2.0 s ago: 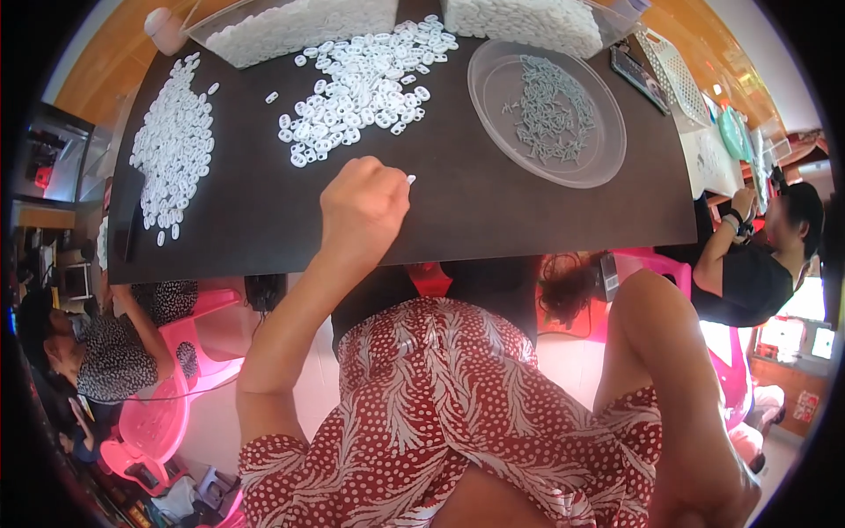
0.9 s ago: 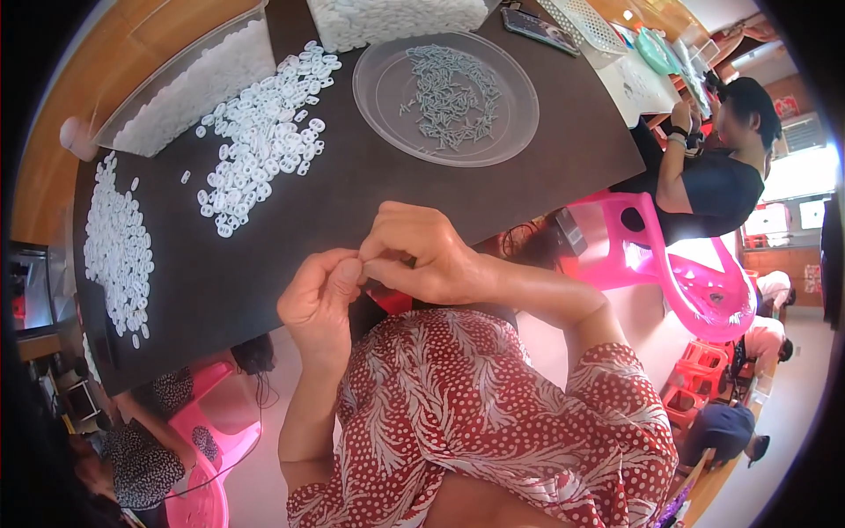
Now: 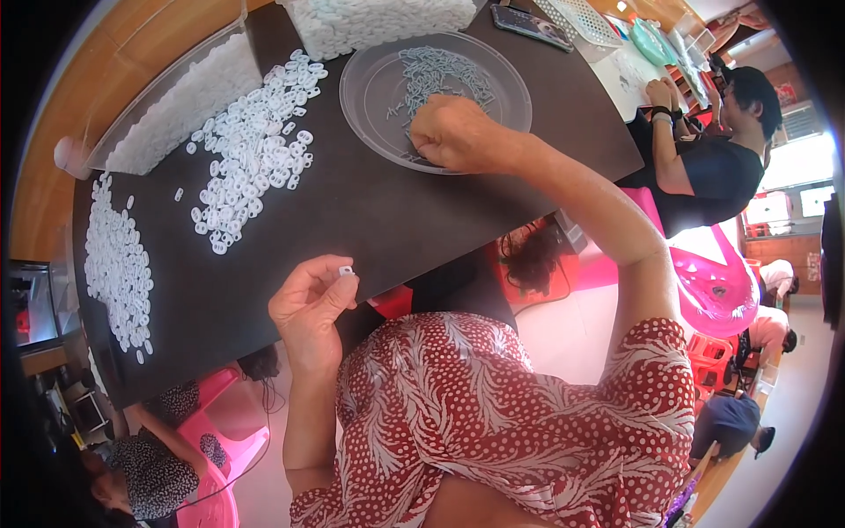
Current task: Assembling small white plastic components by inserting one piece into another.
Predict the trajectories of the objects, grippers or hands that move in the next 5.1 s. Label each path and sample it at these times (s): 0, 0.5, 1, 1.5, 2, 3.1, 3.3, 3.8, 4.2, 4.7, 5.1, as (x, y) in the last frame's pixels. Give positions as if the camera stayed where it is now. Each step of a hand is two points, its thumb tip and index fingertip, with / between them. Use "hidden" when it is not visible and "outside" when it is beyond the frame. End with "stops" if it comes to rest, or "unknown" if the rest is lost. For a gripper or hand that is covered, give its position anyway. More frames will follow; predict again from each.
small white two-hole plastic insert: (346, 271) (344, 268) (339, 266) (337, 268) (334, 270) (336, 275) (337, 277) (330, 271) (334, 275) (302, 274) (304, 275)
small grey metal spring: hidden hidden hidden hidden (351, 261) (342, 268) (341, 271) (340, 268) (327, 268) (311, 269) (312, 269)
left hand: (353, 277)/(343, 261) (348, 272)/(343, 260) (346, 270)/(340, 258) (336, 267)/(337, 257) (331, 277)/(326, 256) (341, 281)/(331, 265) (337, 282)/(331, 266) (333, 276)/(322, 258) (336, 281)/(326, 264) (309, 279)/(297, 258) (310, 280)/(299, 259)
right hand: (428, 146)/(432, 143) (435, 135)/(435, 132) (426, 125)/(429, 124) (358, 248)/(352, 243) (363, 261)/(354, 253) (354, 270)/(345, 259) (353, 270)/(344, 260) (348, 269)/(336, 255) (350, 267)/(344, 260) (319, 173)/(312, 167) (335, 161)/(323, 159)

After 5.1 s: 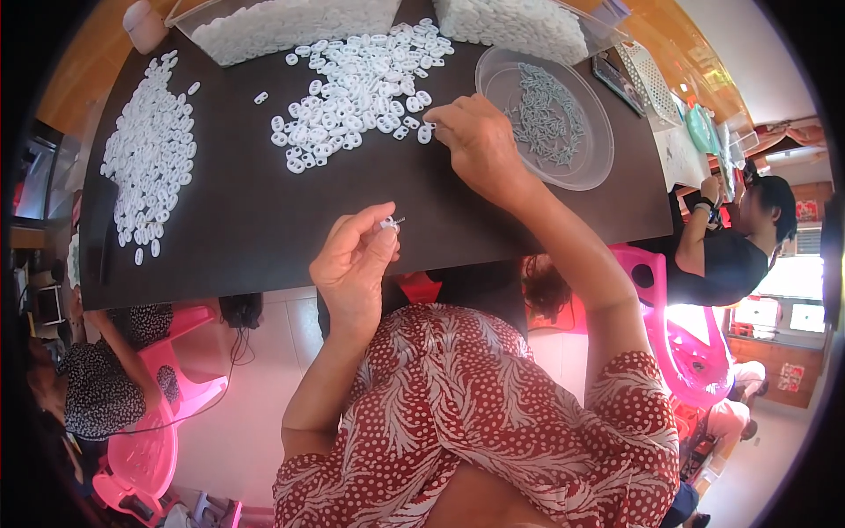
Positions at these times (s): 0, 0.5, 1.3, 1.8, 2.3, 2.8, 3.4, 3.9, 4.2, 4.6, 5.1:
small white two-hole plastic insert: (389, 224) (389, 223) (386, 222) (393, 216) (393, 222) (390, 225) (391, 225) (394, 228) (393, 225) (400, 229) (403, 236)
white oval plastic shell: (425, 133) (418, 143) (413, 137) (415, 196) (415, 202) (407, 209) (398, 215) (397, 219) (397, 215) (400, 219) (402, 224)
right hand: (441, 132)/(433, 126) (425, 150)/(434, 140) (439, 141)/(425, 138) (422, 192)/(410, 196) (422, 197)/(410, 194) (415, 204)/(403, 201) (410, 210)/(405, 205) (413, 216)/(407, 208) (413, 237)/(408, 216) (412, 237)/(407, 208) (417, 242)/(412, 212)

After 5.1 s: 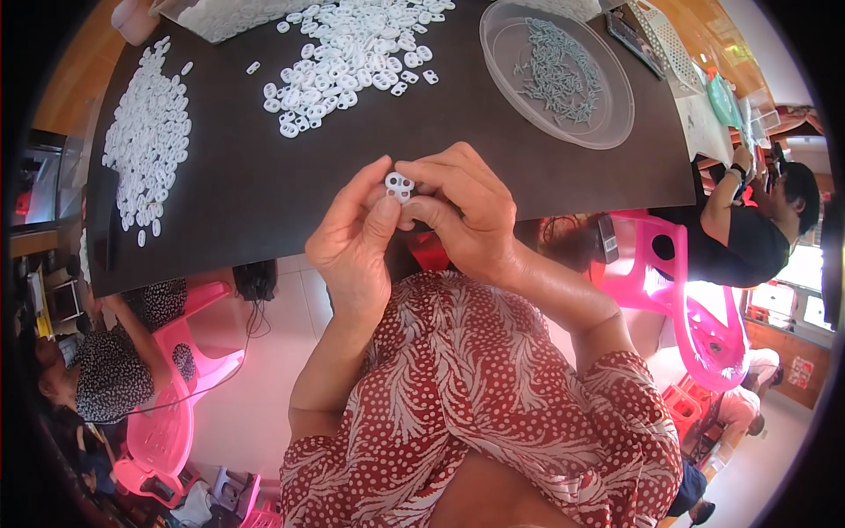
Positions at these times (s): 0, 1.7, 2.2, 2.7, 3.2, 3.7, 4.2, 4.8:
small white two-hole plastic insert: (400, 195) (393, 213) (384, 214) (385, 204) (408, 156) hidden hidden hidden
white oval plastic shell: (399, 182) (391, 203) (383, 204) (385, 196) (410, 153) hidden hidden hidden
small white two-hole plastic insert: (430, 77) (430, 77) (430, 77) (430, 77) (430, 77) (430, 77) (420, 113) (408, 162)
left hand: (391, 198)/(389, 167) (383, 225)/(374, 189) (376, 227)/(366, 193) (377, 211)/(371, 186) (379, 189)/(371, 150) (368, 150)/(365, 132) (381, 154)/(377, 138) (408, 166)/(405, 143)
right hand: (417, 201)/(408, 169) (395, 216)/(401, 183) (386, 220)/(393, 183) (388, 203)/(392, 176) (427, 154)/(426, 133) outside (433, 87)/(435, 85) (422, 162)/(418, 155)

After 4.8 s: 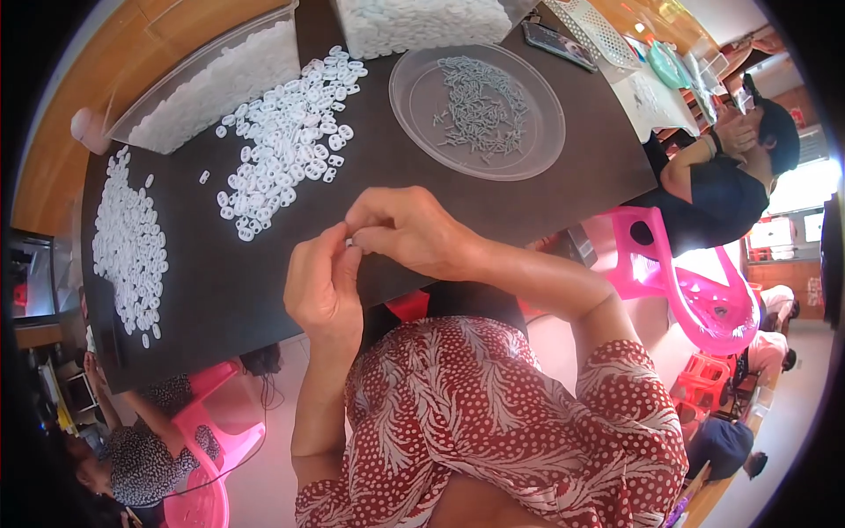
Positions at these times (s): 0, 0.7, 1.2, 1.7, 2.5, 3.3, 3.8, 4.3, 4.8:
small white two-hole plastic insert: (350, 243) (350, 250) (351, 250) (351, 251) (361, 256) (353, 262) (350, 259) (332, 255) (332, 256)
small grey metal spring: hidden hidden hidden (438, 120) (374, 248) (359, 256) (349, 252) (339, 248) (338, 248)
left hand: (351, 247)/(342, 229) (351, 246)/(348, 239) (348, 248)/(348, 243) (342, 246)/(340, 235) (363, 259)/(349, 235) (358, 265)/(341, 243) (355, 262)/(334, 238) (337, 256)/(326, 235) (334, 258)/(329, 238)
right hand: (362, 241)/(358, 234) (430, 168)/(426, 158) (443, 135)/(448, 134) (453, 124)/(451, 118) (380, 248)/(373, 235) (367, 259)/(361, 249) (367, 254)/(362, 247) (364, 145)/(350, 136) (351, 129)/(352, 124)

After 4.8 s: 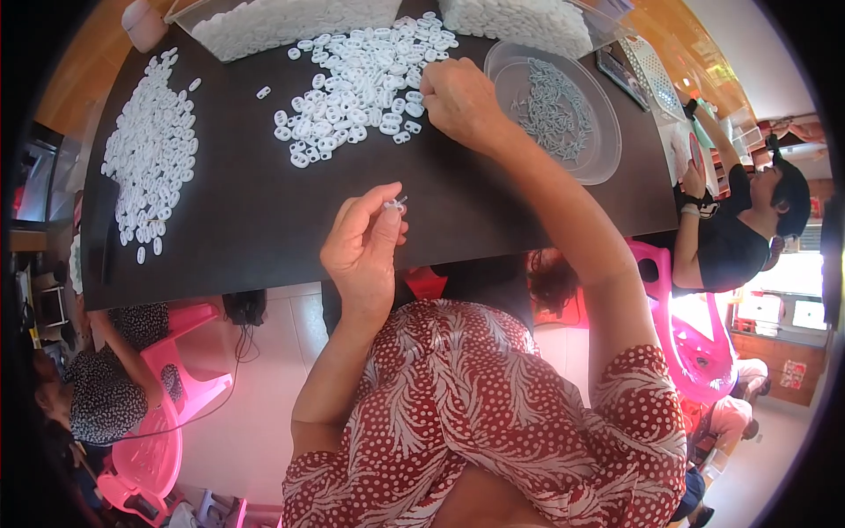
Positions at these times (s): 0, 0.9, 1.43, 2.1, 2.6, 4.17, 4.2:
small white two-hole plastic insert: (393, 206) (393, 207) (393, 208) (378, 195) (377, 201) (387, 209) (387, 210)
small grey metal spring: (403, 199) (401, 200) (400, 200) (387, 187) (384, 194) hidden hidden
white oval plastic shell: hidden (403, 106) (414, 93) (395, 156) (392, 181) (389, 198) (388, 198)
right hand: (429, 93)/(430, 89) (410, 106)/(416, 100) (420, 95)/(420, 85) (407, 155)/(402, 141) (406, 181)/(401, 165) (403, 213)/(398, 196) (402, 215)/(397, 195)

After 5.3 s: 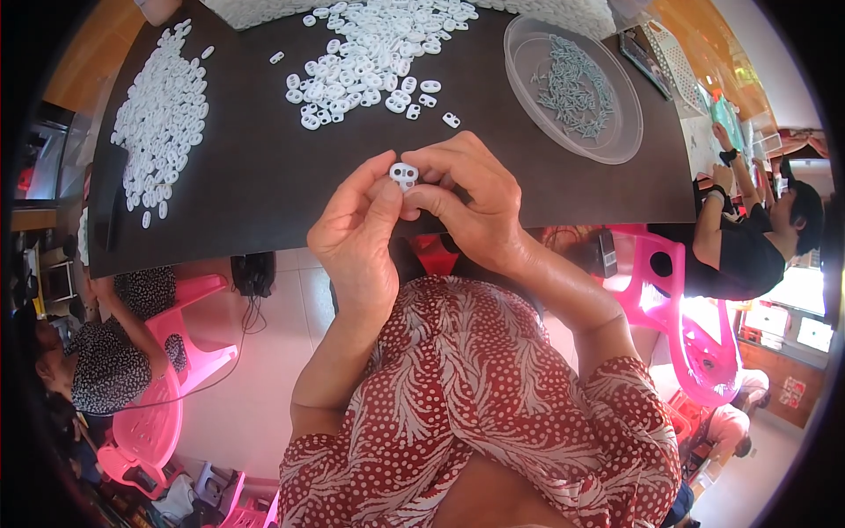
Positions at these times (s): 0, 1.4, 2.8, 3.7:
white oval plastic shell: (404, 173) (394, 181) (393, 187) hidden
left hand: (389, 182)/(391, 159) (381, 196)/(379, 169) (378, 198)/(378, 174) (400, 122)/(403, 122)
right hand: (416, 194)/(415, 163) (405, 197)/(402, 159) (401, 187)/(402, 165) outside

